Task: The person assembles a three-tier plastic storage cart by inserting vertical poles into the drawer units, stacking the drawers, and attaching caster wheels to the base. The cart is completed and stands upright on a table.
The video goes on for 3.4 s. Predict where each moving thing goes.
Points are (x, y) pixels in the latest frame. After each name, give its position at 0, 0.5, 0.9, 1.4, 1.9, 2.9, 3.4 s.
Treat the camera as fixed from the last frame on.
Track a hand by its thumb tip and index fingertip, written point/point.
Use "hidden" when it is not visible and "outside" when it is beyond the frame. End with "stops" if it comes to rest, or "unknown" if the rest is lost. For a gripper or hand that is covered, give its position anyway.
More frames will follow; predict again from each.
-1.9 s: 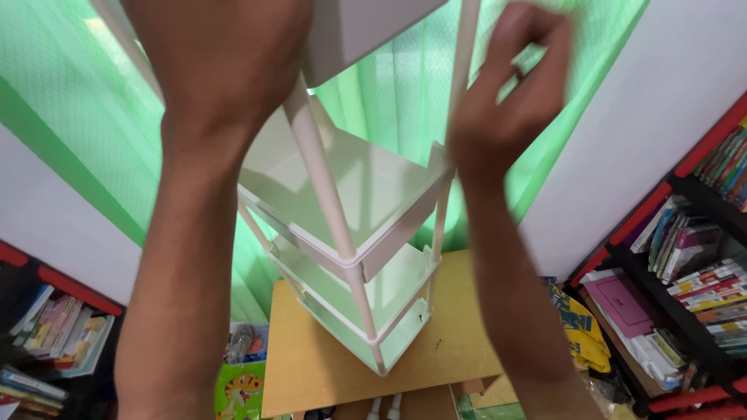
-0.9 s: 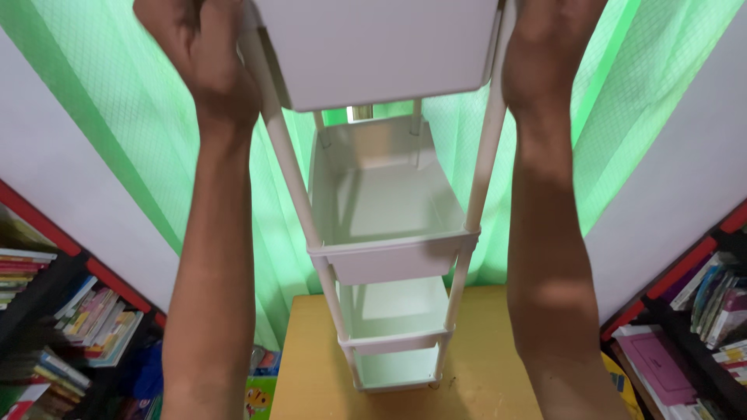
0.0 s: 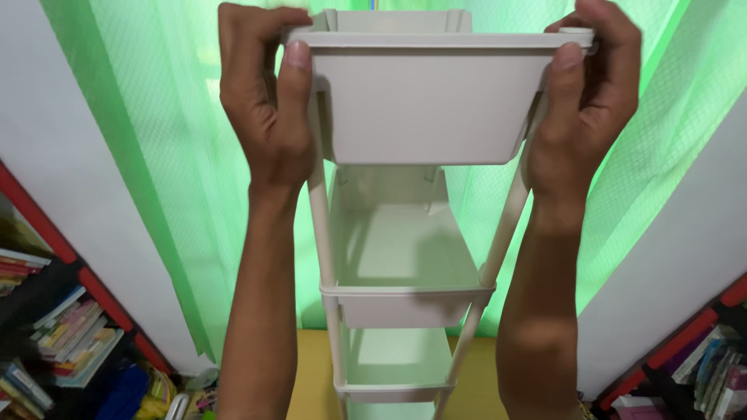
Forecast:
white plastic tiered storage cart: (403, 262) (399, 257) (393, 259) (381, 234) (392, 259) (387, 251) (385, 253)
left hand: (290, 41)/(307, 29) (253, 35)/(273, 12) (258, 55)/(274, 28) (234, 40)/(250, 46) (268, 52)/(280, 43) (306, 44)/(295, 19) (271, 12)/(277, 9)
right hand: (576, 40)/(569, 32) (567, 35)/(577, 8) (571, 9)/(546, 41) (577, 23)/(550, 54) (567, 27)/(541, 50) (449, 77)/(459, 45) (609, 18)/(583, 43)

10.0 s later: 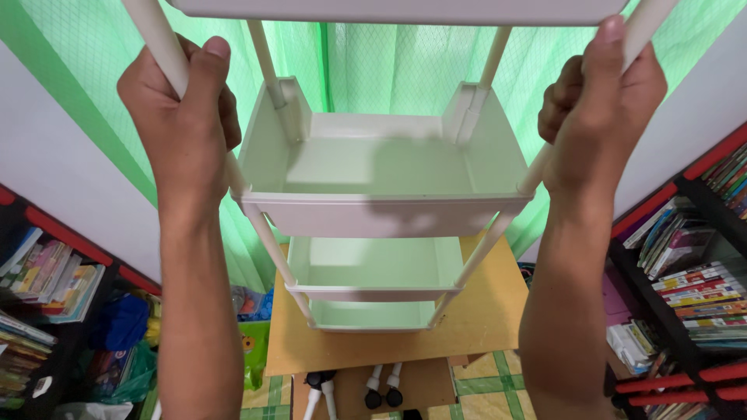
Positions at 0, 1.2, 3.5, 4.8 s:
white plastic tiered storage cart: (379, 204) (385, 183) (357, 135) (394, 155)
left hand: (216, 37)/(206, 78) outside outside outside
right hand: (606, 23)/(588, 71) outside outside outside

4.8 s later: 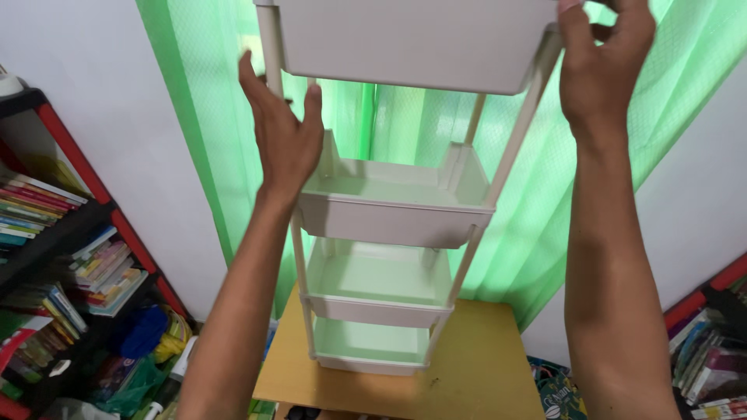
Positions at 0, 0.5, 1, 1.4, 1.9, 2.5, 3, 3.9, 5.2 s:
white plastic tiered storage cart: (391, 216) (388, 224) (329, 207) (332, 215) (351, 208) (329, 207) (336, 214) (333, 224) (335, 237)
left hand: (312, 85)/(245, 48) (262, 96)/(276, 99) (384, 157)/(359, 125) (414, 144)/(394, 110) unknown
right hand: (567, 2)/outside (549, 30)/(590, 2) unknown

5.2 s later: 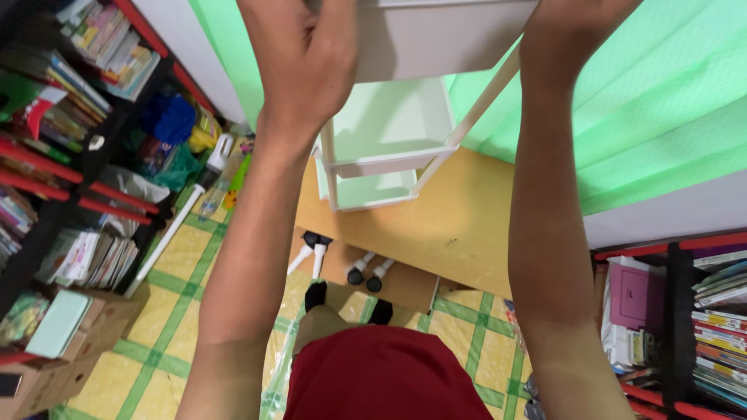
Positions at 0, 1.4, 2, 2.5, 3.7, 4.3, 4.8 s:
white plastic tiered storage cart: (403, 70) (278, 124) (286, 137) (317, 140) (358, 136) (349, 138) (342, 135)
left hand: outside/(311, 15) (2, 93)/(24, 111) (72, 128)/(91, 134) (180, 135)/(187, 137) (234, 100)/(222, 89) (233, 115)/(234, 113) (265, 170)/(260, 162)
right hand: outside (377, 220)/(387, 228) (449, 202)/(463, 215) (488, 160)/(507, 167) (370, 287)/(377, 282) (365, 287)/(375, 271) (359, 294)/(373, 284)

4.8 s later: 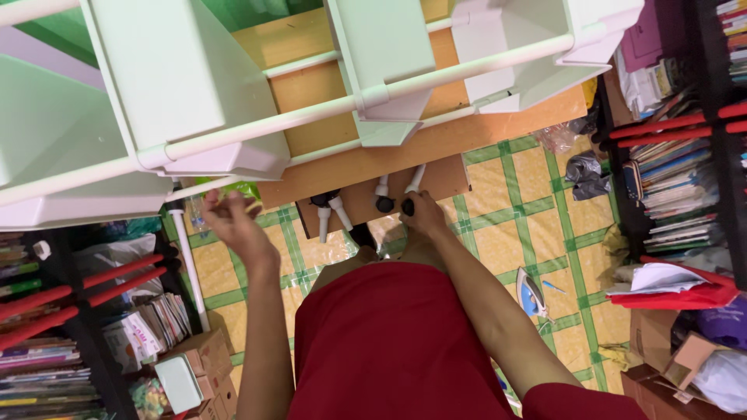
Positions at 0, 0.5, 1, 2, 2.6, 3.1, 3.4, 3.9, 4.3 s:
white plastic tiered storage cart: (268, 93) (268, 93) (328, 47) (353, 26) (343, 27) (339, 32) (346, 29) (346, 34) (346, 39)
black caster wheel with white stem: (412, 194) (500, 184) (700, 48) outside (654, 3) (640, 12) (634, 18) (637, 14) (648, 10)
left hand: (233, 194)/(220, 190) (361, 190)/(362, 185) (533, 94)/(538, 79) (558, 58)/(585, 7) (566, 52)/(584, 4) (579, 45)/(573, 7) (581, 45)/(572, 20) (580, 47)/(570, 34) (563, 55)/(558, 25)
right hand: (403, 216)/(407, 198) (510, 190)/(512, 182) (688, 60)/(670, 60) (643, 9)/(646, 18) outside (633, 31)/(626, 3) (629, 34)/(621, 17) (630, 23)/(624, 23) outside

